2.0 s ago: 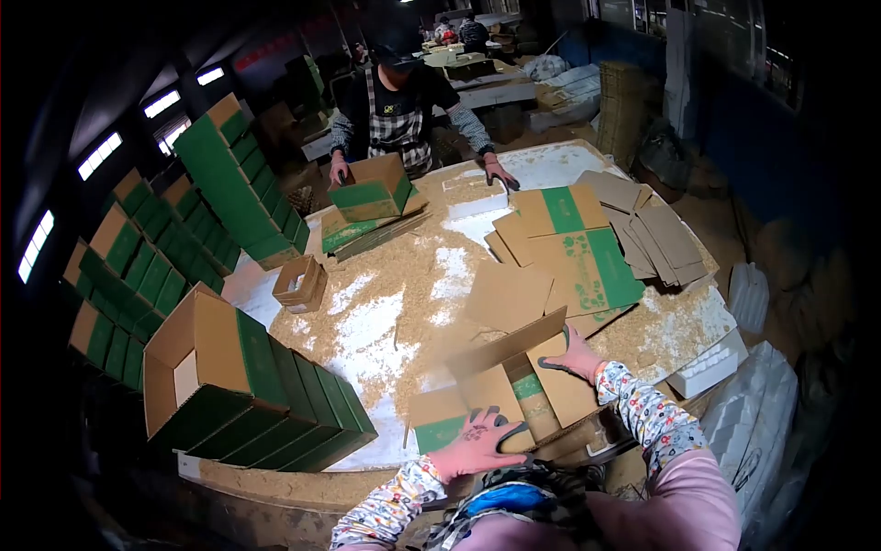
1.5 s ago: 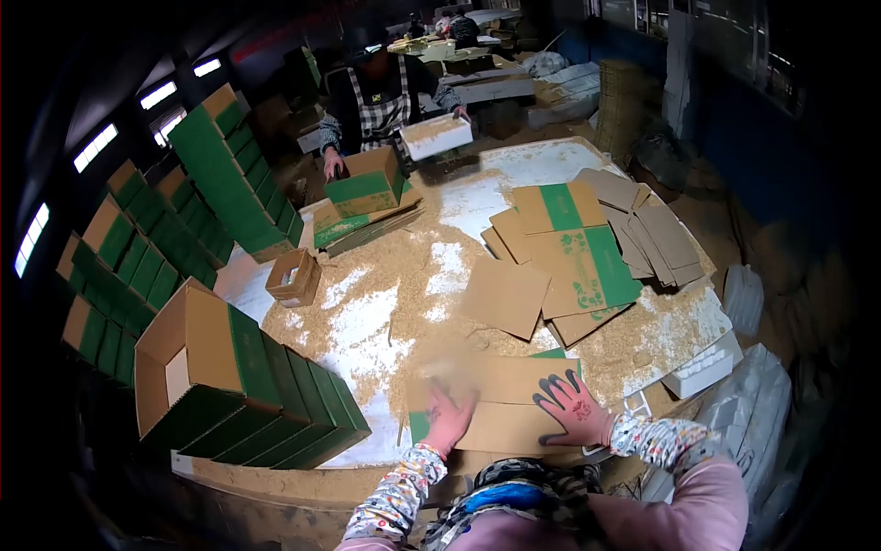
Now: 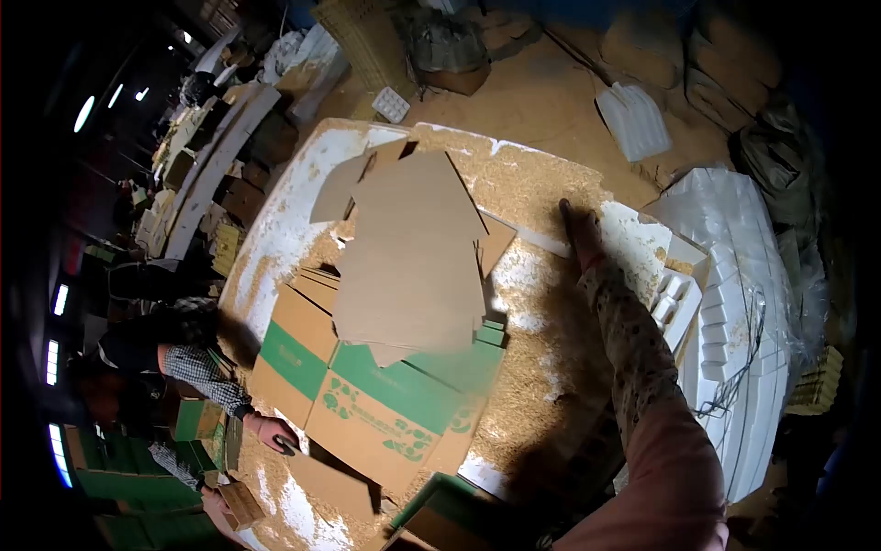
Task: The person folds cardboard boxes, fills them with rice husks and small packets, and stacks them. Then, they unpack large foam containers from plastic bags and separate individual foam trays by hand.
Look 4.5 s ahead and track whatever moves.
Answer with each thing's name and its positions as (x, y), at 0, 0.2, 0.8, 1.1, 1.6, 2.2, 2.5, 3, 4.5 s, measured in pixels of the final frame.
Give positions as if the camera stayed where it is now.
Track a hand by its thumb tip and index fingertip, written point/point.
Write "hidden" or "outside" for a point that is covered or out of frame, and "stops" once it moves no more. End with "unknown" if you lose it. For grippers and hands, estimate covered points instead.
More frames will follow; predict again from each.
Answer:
green and brown cardboard box: hidden (446, 523) outside outside outside (451, 540) (451, 540) (451, 540) outside
white foam tray of rice husks: hidden (532, 190) (545, 408) (419, 548) (448, 546) (448, 546) (448, 546) (448, 546) hidden
small packet: hidden hidden hidden hidden hidden (337, 434) (359, 436) outside hidden
brown cardboard sheet: (496, 241) (496, 241) (496, 241) (496, 241) (496, 241) (496, 241) (496, 241) (551, 363) outside

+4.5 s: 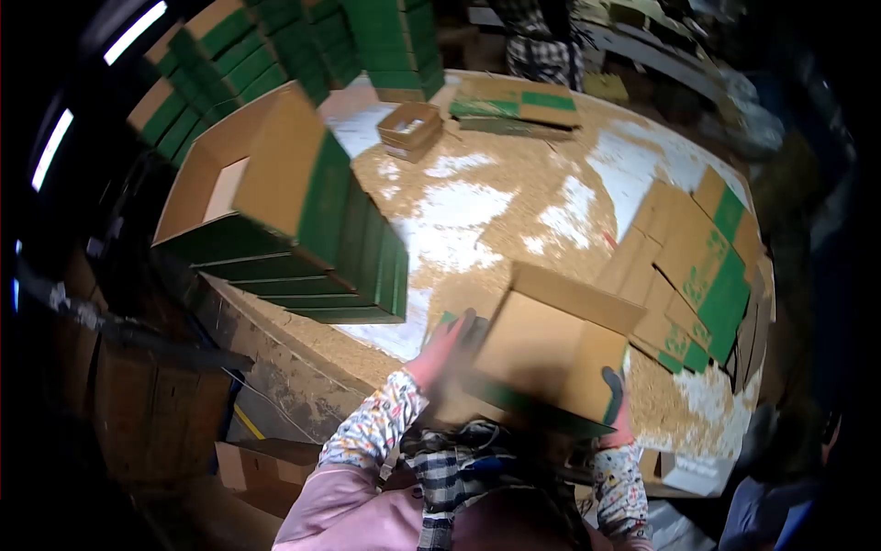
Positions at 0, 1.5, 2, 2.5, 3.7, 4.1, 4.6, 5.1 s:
green and brown cardboard box: (548, 351) (244, 122) stops
green and brown cardboard box: (452, 314) (570, 352) (555, 369) (568, 380) (507, 371) (481, 361) (512, 361) (514, 364)
bunch of grey-brown cardboard sheets: (750, 331) (750, 331) (750, 331) (750, 331) (705, 405) (696, 395) (631, 430) (627, 476)
left hand: (462, 330)/(458, 316) (511, 333)/(489, 329) (522, 368)/(503, 317) (486, 386)/(502, 353) (484, 317)/(486, 293) (482, 315)/(483, 289) (503, 319)/(504, 291) (502, 313)/(506, 289)
right hand: (610, 366)/(605, 348) (640, 363)/(669, 356) (620, 357)/(635, 329) (659, 374)/(632, 355) (676, 428)/(691, 414) (717, 383)/(734, 373) (654, 455)/(660, 448) (643, 492)/(645, 503)

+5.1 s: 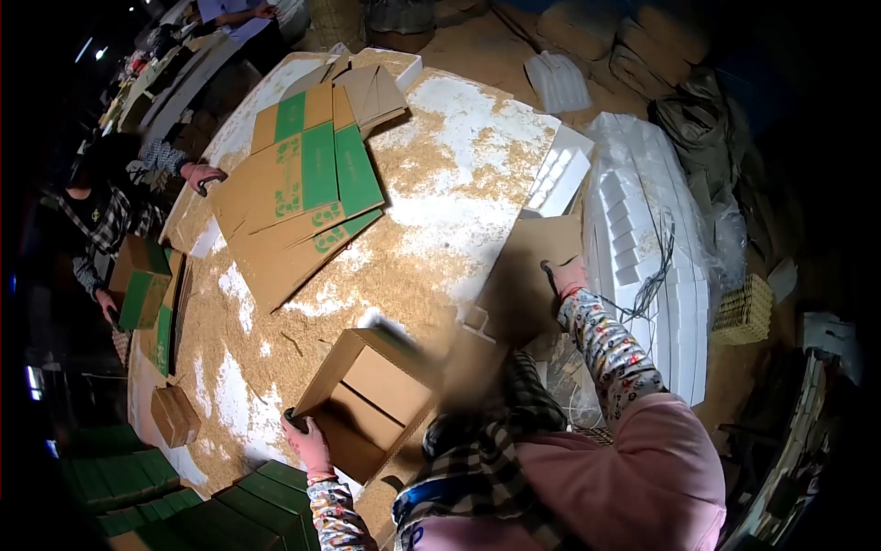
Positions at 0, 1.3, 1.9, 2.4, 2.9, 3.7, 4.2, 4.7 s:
green and brown cardboard box: (368, 402) (364, 383) (360, 391) (352, 439) (361, 384) (344, 395) (354, 385) (319, 403)
white foam tray of rice husks: (390, 67) (429, 88) (429, 238) (326, 411) (366, 368) (366, 368) hidden hidden
grey-brown cardboard sheet: hidden hidden hidden hidden hidden (344, 391) (361, 380) (285, 393)
left hand: (307, 419)/(285, 410) (317, 420)/(294, 422) (293, 423)/(286, 416) (273, 421)/(279, 412) (296, 406)/(281, 405) (347, 425)/(326, 404) (334, 423)/(315, 421) (300, 531)/(282, 543)
right hand: (549, 267)/(568, 260) (447, 119)/(454, 126) (487, 234)/(473, 229) (338, 369)/(332, 333) (512, 332)/(503, 309) (365, 469)/(355, 456) (371, 348)/(359, 330) (342, 357)/(334, 341)

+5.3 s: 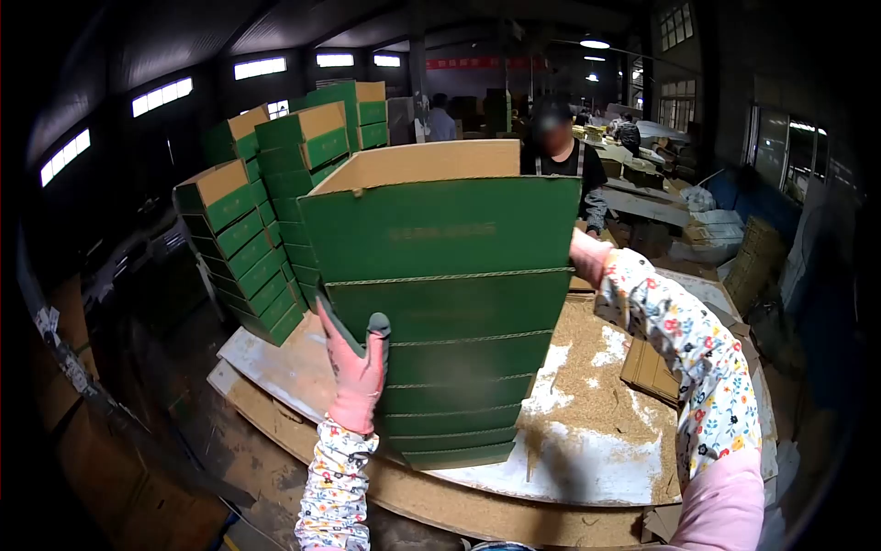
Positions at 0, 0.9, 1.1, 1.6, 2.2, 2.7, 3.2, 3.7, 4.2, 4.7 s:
green and brown cardboard box: (440, 220) (287, 188) (272, 188) hidden hidden hidden hidden hidden hidden hidden
stack of green boxes: (443, 331) (319, 265) (295, 252) (301, 270) stops
bundle of flattened green and brown boxes: (650, 369) (650, 369) (650, 369) (650, 369) (672, 367) (645, 376) (622, 389) (522, 369) (401, 368) (626, 406)
left hand: (380, 326)/(326, 290) (251, 232)/(226, 184) (253, 185)/(235, 165) (344, 284)/(331, 268) (644, 351)/(633, 348) (657, 346)/(655, 355) (617, 389)/(615, 384) (433, 399)/(432, 373) (359, 360)/(353, 355) (493, 442)/(496, 433)
right hand: (544, 241)/(546, 245) (346, 346)/(338, 354) (328, 344)/(321, 353) (506, 468)/(496, 467) (722, 366)/(738, 382) (696, 385)/(702, 381) (681, 395)/(672, 393) (524, 369)/(524, 349) (399, 350)/(410, 349) (628, 387)/(644, 390)

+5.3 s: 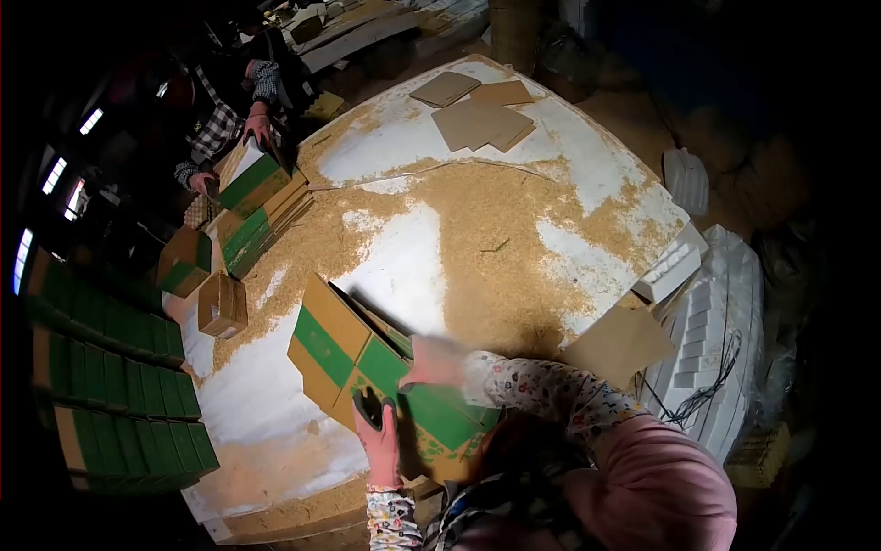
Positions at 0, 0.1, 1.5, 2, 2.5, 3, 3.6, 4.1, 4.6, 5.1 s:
bundle of flattened green and brown boxes: (385, 379) (397, 376) (350, 393) (352, 370) (348, 353) (345, 335) (337, 394) (354, 396) (564, 235) (624, 223)
bunch of grey-brown cardboard sheets: (482, 125) (482, 125) (482, 125) (482, 125) (506, 131) (529, 137) (482, 418) (508, 432) hidden hidden
left hand: (387, 407)/(358, 393) (389, 390)/(359, 373) (333, 425)/(285, 423) (349, 408)/(296, 404) unknown
right hand: (405, 385)/(417, 352) (411, 382)/(423, 341) (468, 216)/(467, 204) (473, 217)/(471, 194) unknown

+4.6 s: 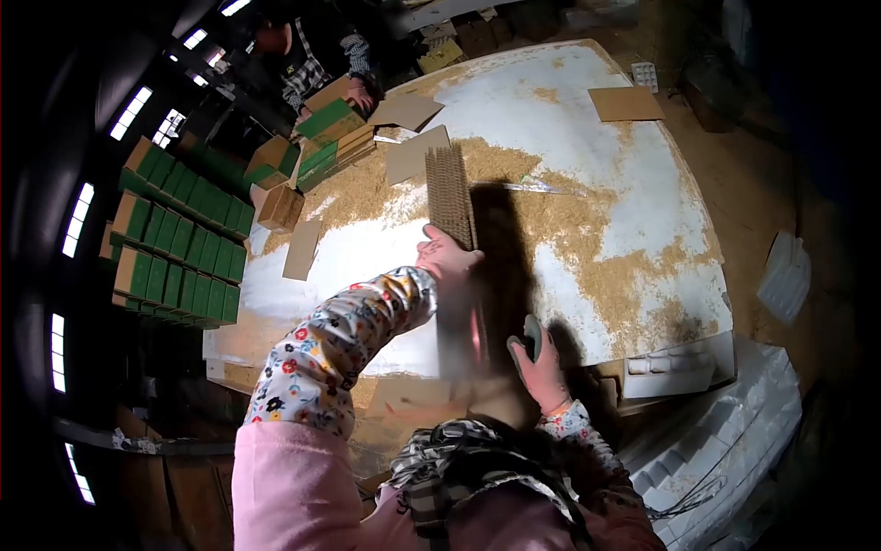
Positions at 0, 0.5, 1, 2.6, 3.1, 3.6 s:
bundle of flattened green and brown boxes: (457, 255) (498, 256) (474, 250) hidden (555, 273) (582, 298)
grey-brown cardboard sheet: (303, 249) (303, 249) (303, 249) hidden (366, 266) (433, 278)
left hand: (477, 256)/(426, 240) (501, 236)/(498, 241) (315, 304)/(309, 298) unknown
right hand: (515, 344)/(533, 318) (512, 314)/(562, 245) (508, 285)/(545, 243) unknown

